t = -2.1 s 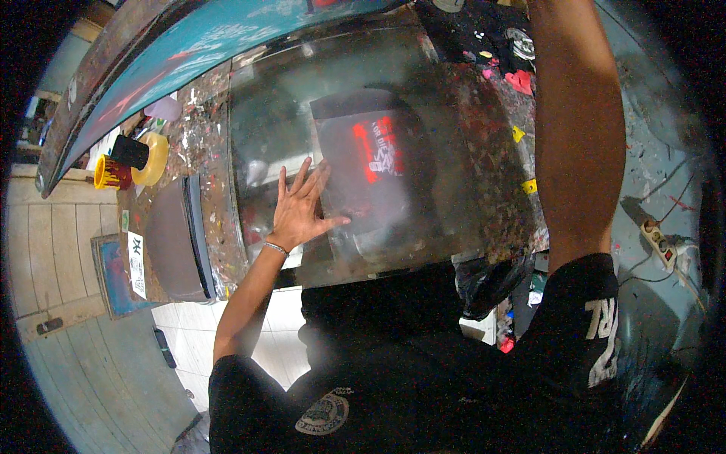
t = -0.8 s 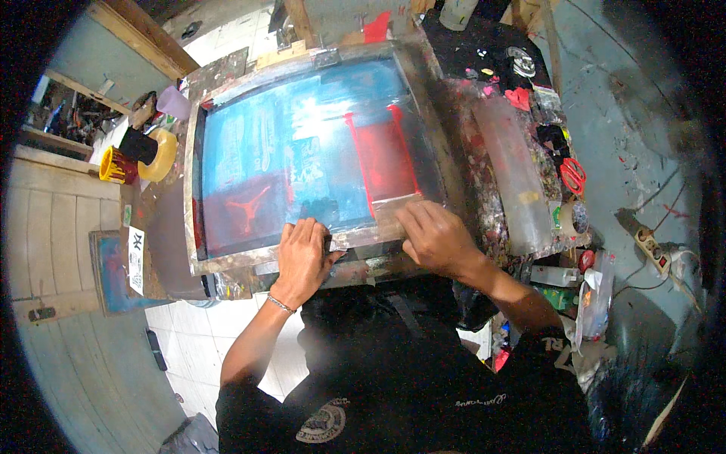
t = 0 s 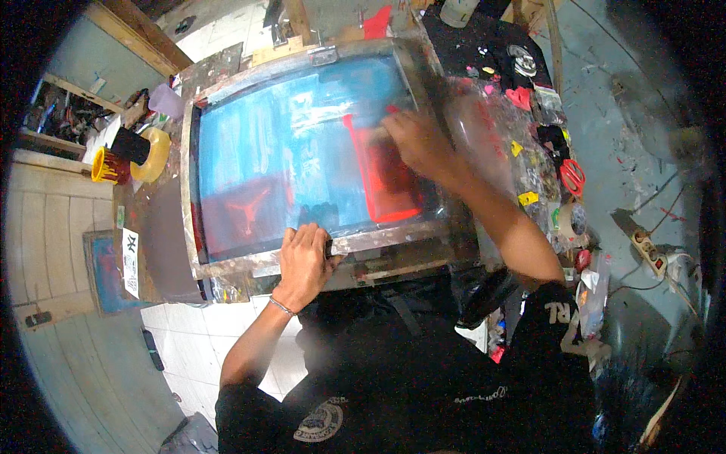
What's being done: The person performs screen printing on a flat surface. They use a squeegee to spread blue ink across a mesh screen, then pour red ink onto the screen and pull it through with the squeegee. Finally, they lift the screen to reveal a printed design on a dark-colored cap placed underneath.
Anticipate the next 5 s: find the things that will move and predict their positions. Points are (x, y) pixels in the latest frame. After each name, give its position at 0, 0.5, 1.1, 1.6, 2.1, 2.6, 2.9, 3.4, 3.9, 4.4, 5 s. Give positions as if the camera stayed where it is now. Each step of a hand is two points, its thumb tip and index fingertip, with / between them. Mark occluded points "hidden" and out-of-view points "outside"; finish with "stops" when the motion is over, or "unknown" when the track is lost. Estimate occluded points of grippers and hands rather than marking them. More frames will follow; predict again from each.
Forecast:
blue mesh printing screen frame: (306, 157) (309, 160) (308, 152) (308, 155) (311, 156) (308, 160) (306, 158) (291, 142) (266, 50) (236, 75) outside
small wooden squeegee: (386, 136) (373, 112) (391, 203) (392, 209) (374, 108) (388, 167) (393, 206) (408, 178) hidden hidden hidden
clear film with red print: (482, 142) (482, 142) (482, 142) (482, 142) (482, 142) (482, 142) (482, 142) (470, 168) (465, 178) (429, 159) (429, 159)
dark fabric cap panel: (381, 170) (381, 170) (381, 170) (381, 170) (381, 170) (381, 170) (381, 170) (381, 170) (381, 170) (334, 242) (272, 347)
left hand: (336, 258)/(324, 245) (336, 259)/(326, 246) (336, 251)/(324, 240) (336, 258)/(325, 245) (336, 260)/(326, 246) (336, 257)/(325, 245) (339, 254)/(324, 243) (320, 230)/(287, 182) (486, 258)/(473, 216) (336, 309)/(312, 286) (271, 376)/(274, 372)
right hand: (400, 137)/(385, 127) (388, 113)/(377, 108) (406, 203)/(395, 195) (407, 211)/(398, 202) (395, 114)/(378, 101) (404, 170)/(388, 162) (410, 210)/(397, 201) (375, 196)/(410, 170) outside outside unknown

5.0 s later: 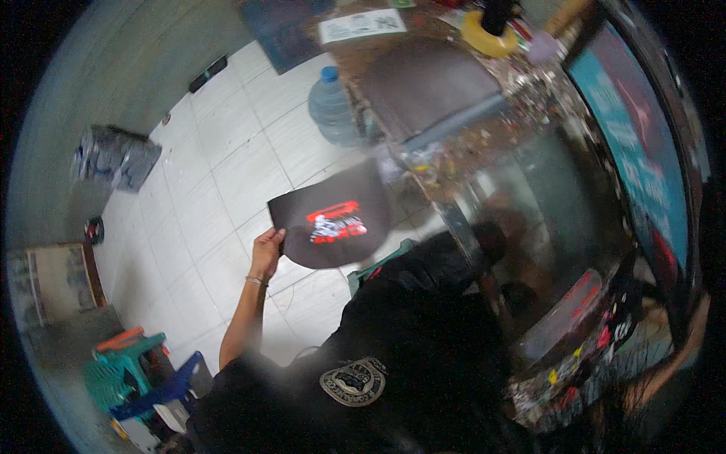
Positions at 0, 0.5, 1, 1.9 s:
blue mesh printing screen frame: (650, 168) (653, 158) (661, 175) (630, 148)
dark fabric cap panel: (332, 221) (290, 168) (306, 168) (306, 168)
left hand: (284, 229)/(290, 230) (288, 188)/(290, 188) (365, 239)/(359, 238) (420, 107)/(420, 102)

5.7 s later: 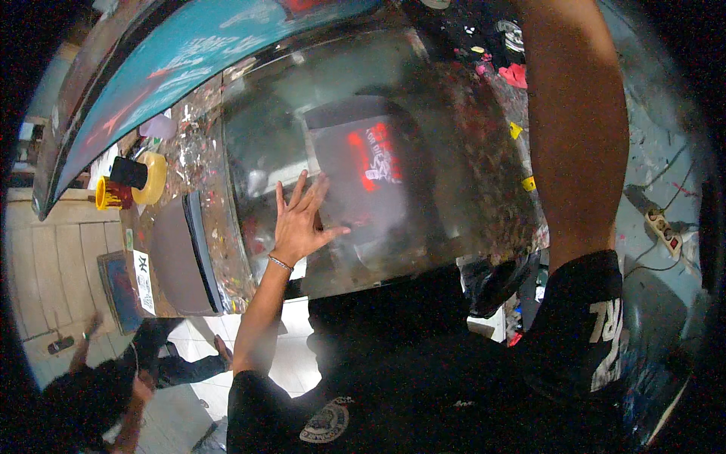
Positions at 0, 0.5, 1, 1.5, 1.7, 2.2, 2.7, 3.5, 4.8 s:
blue mesh printing screen frame: hidden hidden hidden (290, 165) (292, 165) (292, 168) (295, 164) (296, 165) (198, 95)
small wooden squeegee: hidden hidden hidden (393, 214) (386, 188) (385, 177) (365, 110) (387, 208) hidden
clear film with red print: (369, 187) (365, 187) (453, 164) (472, 153) stops
left hand: (348, 231)/(328, 179) (346, 231)/(327, 178) (444, 205)/(427, 159) (325, 262)/(314, 248) (330, 261)/(318, 249) (334, 262)/(319, 249) (333, 262)/(321, 250) (332, 258)/(317, 246) (380, 253)/(363, 219)

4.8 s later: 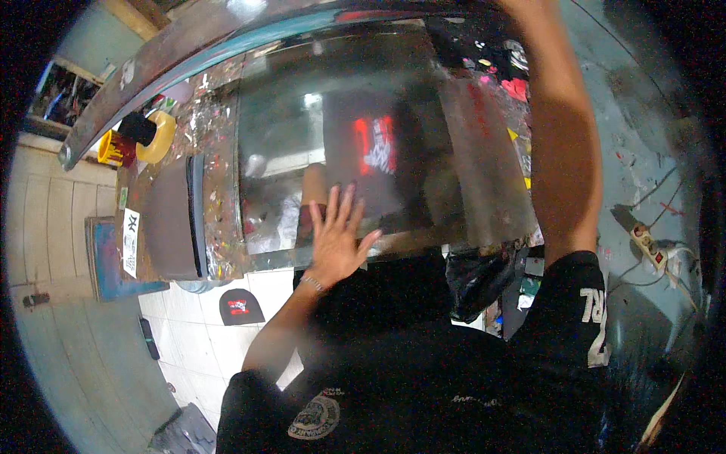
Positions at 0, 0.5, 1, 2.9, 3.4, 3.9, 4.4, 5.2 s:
blue mesh printing screen frame: (261, 32) outside outside hidden (252, 13) (249, 14) (250, 18) (263, 0)
dark fabric cap panel: (374, 150) (303, 251) (259, 336) (224, 336) (224, 336) (224, 336) (224, 336) hidden
dark fabric cap panel: hidden hidden hidden (172, 210) (171, 209) (185, 193) (319, 170) (369, 146)
left hand: (375, 233)/(362, 200) (280, 304)/(288, 316) (281, 362)/(283, 362) (192, 217)/(186, 215) (189, 219)/(188, 223) (147, 201)/(153, 205) (272, 187)/(278, 191) (331, 196)/(325, 165)

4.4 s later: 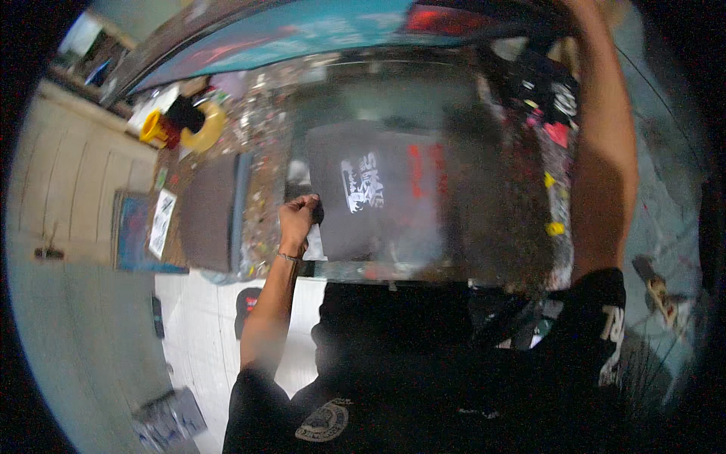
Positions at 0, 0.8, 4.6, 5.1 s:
blue mesh printing screen frame: (329, 32) (344, 17) hidden hidden
dark fabric cap panel: (363, 187) (416, 172) stops
left hand: (315, 195)/(320, 201) (372, 215)/(370, 184) (384, 227)/(378, 183) (384, 227)/(378, 182)

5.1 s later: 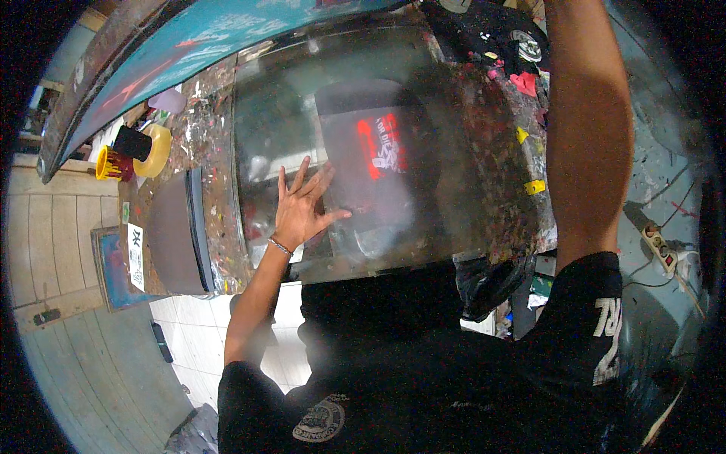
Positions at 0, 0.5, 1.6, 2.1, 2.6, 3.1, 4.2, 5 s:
blue mesh printing screen frame: hidden (199, 42) (308, 148) stops
small wooden squeegee: hidden hidden (398, 208) (393, 177) (386, 144) (367, 89) (371, 93) (390, 202)
clear film with red print: (377, 179) (402, 158) (485, 149) stops
left hand: (348, 216)/(332, 170) (412, 189)/(406, 162) (344, 249)/(321, 236) (344, 245)/(321, 233) (345, 245)/(322, 234) (344, 249)/(325, 235) (342, 249)/(322, 235) (343, 241)/(320, 229)

